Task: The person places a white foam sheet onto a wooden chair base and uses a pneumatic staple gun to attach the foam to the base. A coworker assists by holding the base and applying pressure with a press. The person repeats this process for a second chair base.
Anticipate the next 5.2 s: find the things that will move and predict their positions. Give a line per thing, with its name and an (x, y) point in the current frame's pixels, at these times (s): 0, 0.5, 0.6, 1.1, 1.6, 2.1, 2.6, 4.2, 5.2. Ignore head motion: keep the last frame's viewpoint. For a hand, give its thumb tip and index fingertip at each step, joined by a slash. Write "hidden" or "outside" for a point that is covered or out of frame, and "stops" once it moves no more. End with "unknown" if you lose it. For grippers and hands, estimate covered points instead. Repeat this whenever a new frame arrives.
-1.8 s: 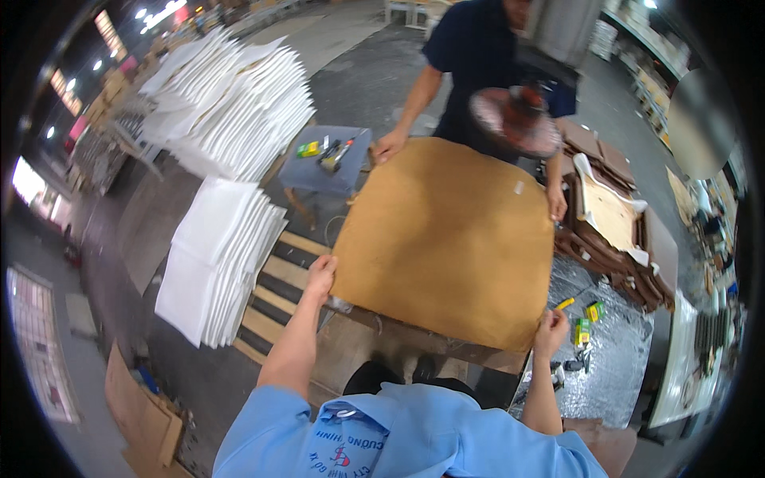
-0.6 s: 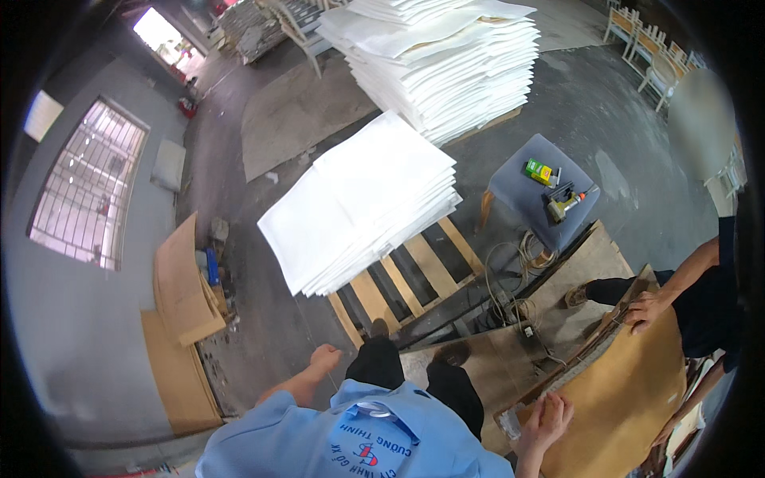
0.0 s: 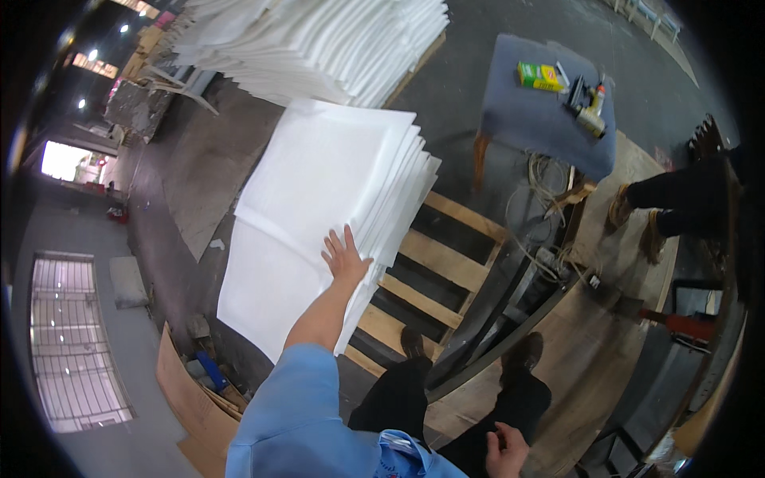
plywood seat base with white foam sheet: (325, 173) (323, 169) (326, 171) (326, 170) (296, 137) (278, 184) (218, 270) hidden hidden
left hand: (373, 258)/(345, 221) (322, 210)/(318, 188) (342, 228)/(337, 199) (347, 226)/(345, 191) (272, 191)/(266, 164) (224, 208)/(223, 197) (159, 304)/(163, 284) outside unknown
right hand: (493, 430)/(498, 421) (475, 432)/(479, 429) (472, 434)/(477, 431) (464, 434)/(469, 431) (468, 428)/(473, 425) (471, 423)/(476, 421) (568, 153)/(559, 42) unknown

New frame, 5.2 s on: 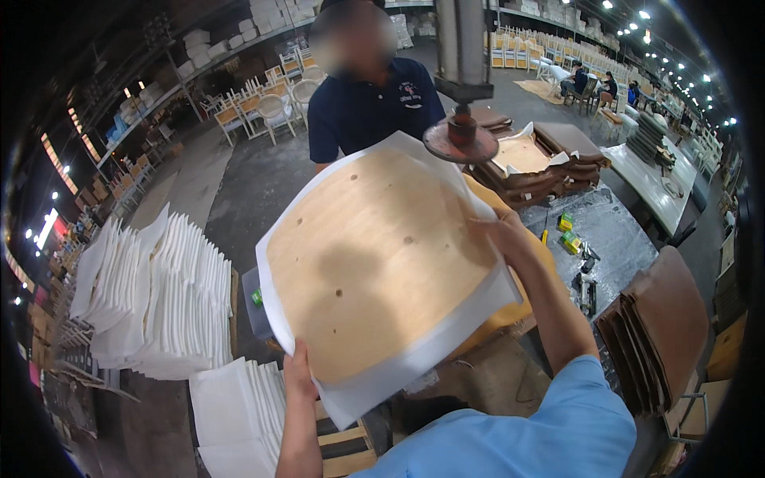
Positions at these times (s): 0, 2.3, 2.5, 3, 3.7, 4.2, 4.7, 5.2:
plywood seat base with white foam sheet: (380, 265) (455, 267) (448, 262) (453, 264) (446, 266) (453, 262) stops
left hand: (298, 337)/(306, 332) (402, 335)/(390, 326) (405, 336)/(388, 329) (371, 319)/(369, 319) (380, 313)/(382, 323) (382, 307)/(383, 320) (411, 376)/(424, 369) (392, 370)/(398, 365)
right hand: (467, 221)/(465, 215) (535, 270)/(536, 253) (533, 269)/(531, 255) (536, 244)/(540, 247) (529, 252)/(529, 251) (528, 249)/(529, 248) (558, 294)/(542, 297) (566, 291)/(563, 287)

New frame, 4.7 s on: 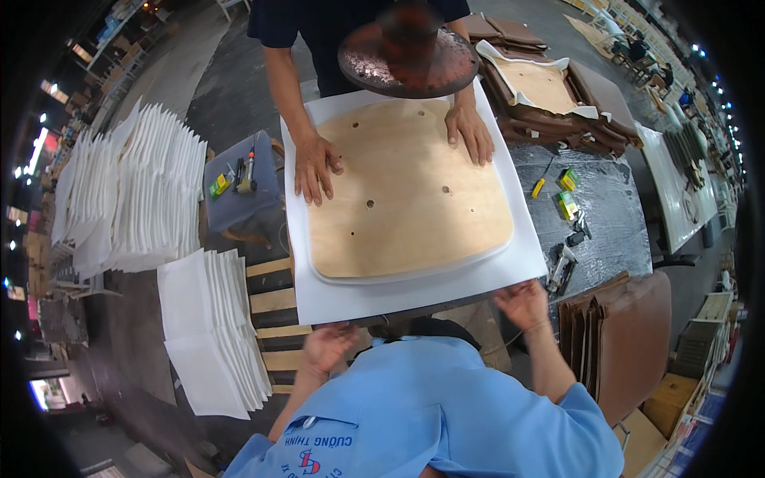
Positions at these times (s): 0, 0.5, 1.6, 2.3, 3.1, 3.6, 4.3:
left hand: (326, 314)/(343, 309) (309, 302)/(319, 296) (294, 228)/(294, 237) (290, 241)/(296, 237) (295, 227)/(305, 231) (295, 225)/(305, 228) (368, 232)/(366, 214)
right hand: (521, 273)/(502, 268) (531, 274)/(530, 266) (506, 204)/(514, 211) (505, 204)/(514, 212) (508, 207)/(516, 212) (508, 211)/(518, 213) (436, 217)/(437, 196)

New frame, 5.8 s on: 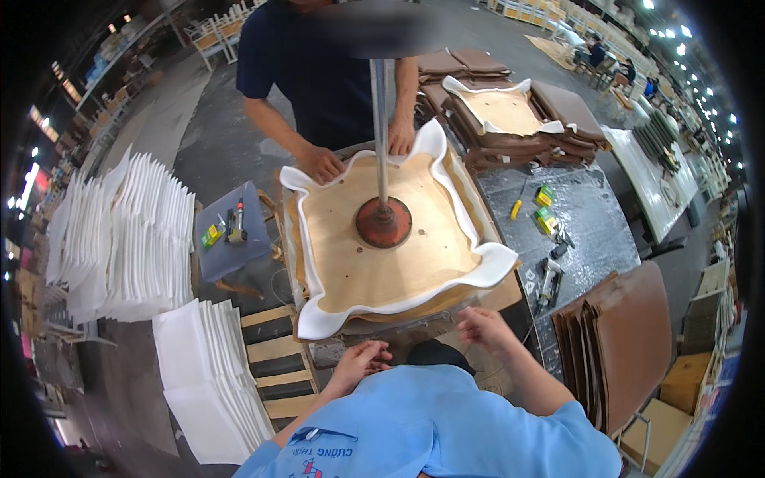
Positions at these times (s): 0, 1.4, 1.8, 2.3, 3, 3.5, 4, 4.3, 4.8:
brown leather cover with tan backing: (400, 317) (412, 311) (407, 312) (412, 305) (411, 313) (453, 296) (457, 294) (457, 292) (471, 274)
left hand: (376, 340)/(385, 345) (367, 314)/(394, 325) (359, 315)/(383, 326) (377, 304)/(398, 319) (340, 320)/(357, 327) (336, 314)/(350, 326) (433, 318)/(432, 299) (426, 310)/(426, 299) (455, 302)/(454, 291)
right hand: (467, 305)/(460, 315) (452, 277)/(431, 313) (454, 279)/(434, 309) (450, 279)/(449, 301) (474, 268)/(468, 284) (498, 276)/(493, 293) (539, 284)/(548, 284) (542, 282)/(553, 280) (548, 280)/(550, 278)

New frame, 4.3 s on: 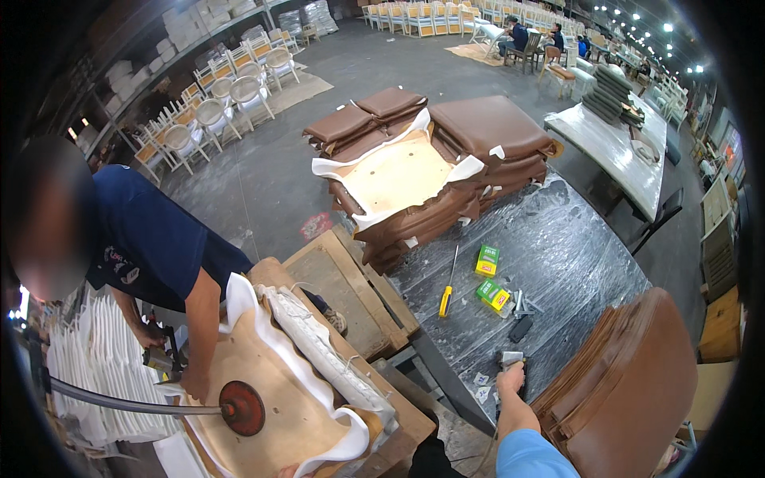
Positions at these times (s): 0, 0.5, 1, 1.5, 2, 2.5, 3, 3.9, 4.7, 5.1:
brown leather cover with tan backing: (341, 464) (321, 471) outside outside (316, 453) (317, 455) (317, 464) (309, 457) (304, 460) (317, 465)
grey pneumatic staple gun: (510, 363) (497, 402) (410, 471) (368, 473) (352, 468) (324, 444) (325, 441) (320, 437) (322, 454) (331, 452)
left hand: outside/(306, 474) outside (340, 469)/(330, 459) (324, 456)/(320, 456) (323, 446)/(318, 444) (328, 440)/(324, 437) (327, 448)/(322, 432) (320, 441)/(320, 443) (268, 429)/(276, 434) outside
right hand: (500, 372)/(514, 364) (481, 408)/(487, 400) outside/(405, 458) outside/(365, 462) outside/(356, 465) (322, 457)/(335, 449) (325, 454)/(336, 446) (320, 451)/(331, 440) (322, 467)/(326, 449) (331, 464)/(340, 452)

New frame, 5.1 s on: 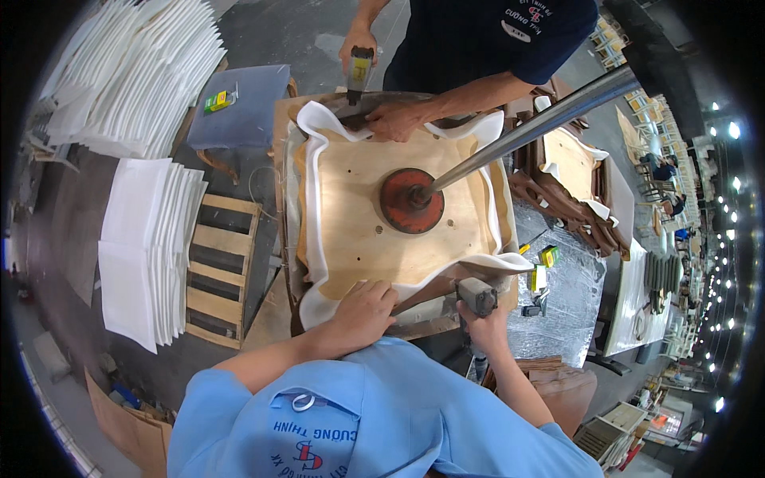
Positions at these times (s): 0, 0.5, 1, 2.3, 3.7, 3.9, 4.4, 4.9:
brown leather cover with tan backing: (418, 296) (422, 293) (419, 299) (401, 302) (381, 296) (383, 293) (388, 287) (441, 292)
grey pneumatic staple gun: (476, 296) (474, 297) (475, 308) (422, 299) (478, 279) (479, 275) (481, 271) (474, 280)
left hand: (395, 321)/(392, 301) (397, 302)/(390, 297) (399, 294)/(391, 290) (398, 281)/(392, 280) (449, 279)/(443, 275) stops
right hand: (459, 305)/(466, 300) (456, 306)/(465, 291) (455, 316)/(461, 310) (401, 306)/(411, 298) (465, 289)/(468, 287) (464, 287)/(468, 284) (464, 284)/(469, 279) (459, 291)/(464, 286)

